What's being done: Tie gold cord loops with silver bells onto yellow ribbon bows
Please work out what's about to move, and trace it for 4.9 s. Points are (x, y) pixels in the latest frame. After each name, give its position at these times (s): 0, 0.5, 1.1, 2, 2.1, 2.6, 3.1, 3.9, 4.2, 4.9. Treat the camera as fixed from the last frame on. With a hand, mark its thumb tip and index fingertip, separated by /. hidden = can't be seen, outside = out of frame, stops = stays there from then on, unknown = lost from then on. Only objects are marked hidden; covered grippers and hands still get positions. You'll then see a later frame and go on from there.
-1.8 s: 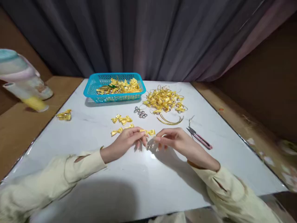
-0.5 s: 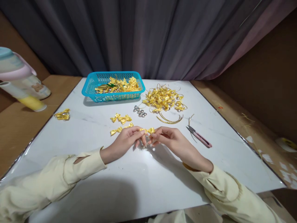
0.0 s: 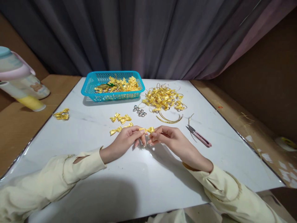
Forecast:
left hand: (146, 130)/(146, 141) (146, 130)/(146, 141) (147, 131)/(146, 142) (147, 131)/(146, 142) (147, 131)/(145, 142) (147, 132)/(146, 142) (147, 133)/(146, 142) (145, 140)/(146, 143) stops
right hand: (151, 133)/(155, 139) (150, 133)/(155, 140) (151, 134)/(155, 140) (153, 134)/(155, 141) (154, 135)/(155, 142) (154, 135)/(155, 140) (152, 135)/(155, 141) (152, 137)/(156, 146) (150, 138)/(154, 146) (151, 135)/(151, 143)

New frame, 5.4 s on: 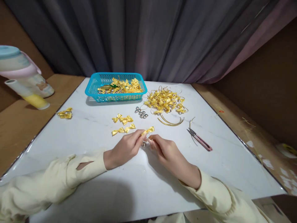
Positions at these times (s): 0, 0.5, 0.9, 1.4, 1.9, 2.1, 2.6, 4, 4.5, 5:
yellow ribbon bow with silver bell and cord: (148, 131) (148, 134) (157, 151) (159, 159) (156, 150) (156, 147) (157, 144) (156, 137) (159, 141) (154, 134)
left hand: (144, 136)/(147, 138) (145, 139)/(148, 144) (147, 156)/(155, 154) (149, 162)/(151, 160) (153, 154)/(156, 151) (153, 144)/(152, 153) (156, 142)/(155, 153) (156, 136)/(158, 144) (157, 140)/(156, 151) (153, 132)/(152, 138)
right hand: (151, 141)/(150, 147) (153, 142)/(151, 145) (164, 132)/(170, 147) (165, 159)/(169, 160) (151, 139)/(158, 153) (152, 136)/(156, 148) (154, 133)/(161, 141) (163, 120)/(173, 134) (173, 112)/(178, 123) (171, 135)/(175, 120)

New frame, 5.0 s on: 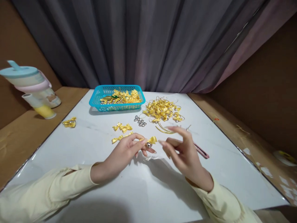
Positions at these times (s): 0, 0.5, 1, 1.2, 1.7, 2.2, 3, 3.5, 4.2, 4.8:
yellow ribbon bow with silver bell and cord: (150, 141) (150, 141) (150, 140) (150, 139) (149, 141) (148, 138) (152, 142) (153, 146) stops
left hand: (149, 139)/(148, 145) (147, 142)/(148, 147) (146, 141)/(147, 145) (146, 141)/(147, 145) (146, 141)/(147, 145) (144, 139)/(145, 142) (147, 141)/(148, 145) (149, 144)/(150, 148) (150, 147)/(150, 153) (147, 147)/(148, 153)
right hand: (164, 141)/(166, 128) (151, 150)/(152, 144) (152, 142)/(151, 152) (152, 141)/(151, 152) (150, 151)/(148, 144) (149, 144)/(146, 152) (149, 146)/(150, 146) (153, 145)/(154, 154) (152, 160)/(156, 156) (150, 152)/(146, 159)

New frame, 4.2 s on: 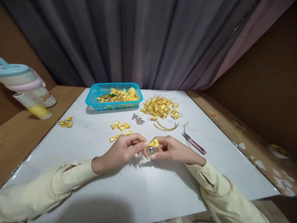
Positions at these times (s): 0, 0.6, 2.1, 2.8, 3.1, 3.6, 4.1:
yellow ribbon bow with silver bell and cord: (152, 144) (150, 144) (145, 148) (147, 153) (146, 157) (141, 158) (141, 157)
left hand: (148, 144)/(148, 150) (145, 144)/(146, 150) (147, 143)/(151, 150) (149, 151)/(146, 154) (146, 154)/(146, 156) (137, 155)/(146, 152) (138, 154)/(145, 151)
right hand: (151, 157)/(154, 153) (148, 149)/(144, 156) (163, 123)/(158, 132) (150, 118)/(151, 122) (150, 117)/(148, 117) (166, 127)/(162, 125) (171, 124)/(166, 126)

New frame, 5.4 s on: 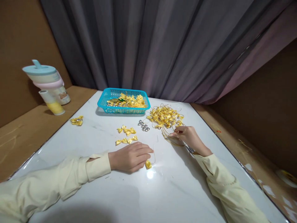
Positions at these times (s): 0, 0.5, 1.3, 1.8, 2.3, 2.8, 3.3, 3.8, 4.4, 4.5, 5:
yellow ribbon bow with silver bell and cord: (148, 164) (147, 162) (151, 156) stops
thin gold cord: (172, 136) (174, 129) (150, 140) (153, 165) (151, 166) (149, 169) (149, 168) (148, 169) (149, 163) stops
left hand: (144, 161)/(151, 161) (148, 149)/(152, 151) (146, 145)/(144, 153) (147, 159)/(141, 169) (149, 165)/(142, 175) (147, 173)/(142, 175) (148, 170)/(148, 180) (147, 172)/(143, 177) (147, 166)/(145, 175) (147, 165)/(145, 176) (148, 158)/(145, 175)
right hand: (169, 133)/(177, 137) (177, 125)/(176, 128) (157, 147)/(155, 151) (161, 164)/(160, 168) (157, 166)/(156, 171) (151, 167)/(149, 176) (150, 165)/(150, 175) (151, 168)/(147, 174) (151, 160)/(148, 170) (151, 157)/(150, 172) (152, 161)/(150, 171)

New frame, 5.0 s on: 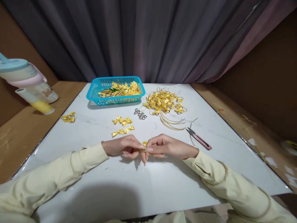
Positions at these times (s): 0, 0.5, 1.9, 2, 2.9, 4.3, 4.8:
yellow ribbon bow with silver bell and cord: (145, 144) (145, 144) (145, 144) (145, 144) (145, 144) (148, 149) (152, 137)
thin gold cord: (146, 150) (146, 149) (147, 149) (147, 149) (147, 151) (161, 160) (151, 147)
left hand: (144, 147)/(142, 164) (146, 147)/(144, 158) (145, 147)/(142, 159) (145, 147)/(142, 158) (146, 148)/(142, 161) (149, 144)/(143, 145) (151, 133)/(148, 137)
right hand: (147, 149)/(147, 159) (147, 147)/(147, 156) (149, 149)/(146, 156) (149, 147)/(147, 156) (149, 151)/(147, 157) (165, 156)/(164, 166) (155, 146)/(155, 150)

